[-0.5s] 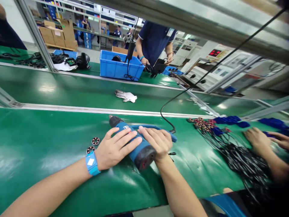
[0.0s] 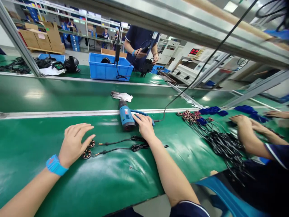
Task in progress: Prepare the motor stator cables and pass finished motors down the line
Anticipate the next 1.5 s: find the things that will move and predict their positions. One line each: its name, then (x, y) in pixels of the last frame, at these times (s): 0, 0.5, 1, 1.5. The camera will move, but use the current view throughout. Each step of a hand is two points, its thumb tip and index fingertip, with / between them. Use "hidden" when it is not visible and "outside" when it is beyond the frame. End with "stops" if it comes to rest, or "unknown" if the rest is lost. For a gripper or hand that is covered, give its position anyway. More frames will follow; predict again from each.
left hand: (94, 135)/(94, 128) (91, 145)/(93, 144) (91, 145)/(92, 144) (89, 159)/(89, 156)
right hand: (141, 123)/(133, 115) (98, 141)/(97, 143) (98, 136)/(98, 140) (96, 150)/(97, 149)

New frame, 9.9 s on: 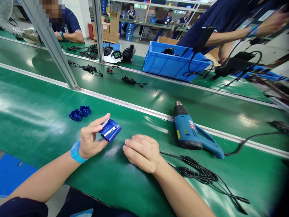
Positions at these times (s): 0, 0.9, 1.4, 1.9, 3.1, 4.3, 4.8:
blue motor housing: (110, 130) (98, 114) stops
red motor stator with black cable: (111, 72) (111, 72) (121, 75) (123, 76) (141, 91) (109, 119) (109, 119)
copper motor stator with black cable: (108, 69) (108, 69) (118, 73) (120, 73) hidden (108, 111) (108, 111)
pair of stators with black cables: (70, 63) (70, 63) (70, 63) (70, 63) (70, 63) (95, 71) (96, 70)
left hand: (111, 137)/(102, 127) (124, 150)/(129, 138) (125, 154)/(132, 138) (124, 151)/(129, 137) (123, 148)/(128, 131) (130, 154)/(129, 131) (127, 152)/(127, 130)
right hand: (127, 148)/(124, 149) (136, 103)/(135, 99) (142, 88)/(143, 81) (141, 91)/(143, 85) (137, 95)/(139, 91) (132, 86)/(134, 86) (136, 82)/(135, 88)

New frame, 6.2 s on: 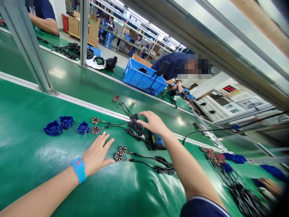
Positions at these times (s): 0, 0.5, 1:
pair of stators with black cables: (116, 99) (116, 100) (99, 120)
right hand: (138, 121)/(138, 116) (114, 105)/(113, 102) (103, 124)/(93, 115)

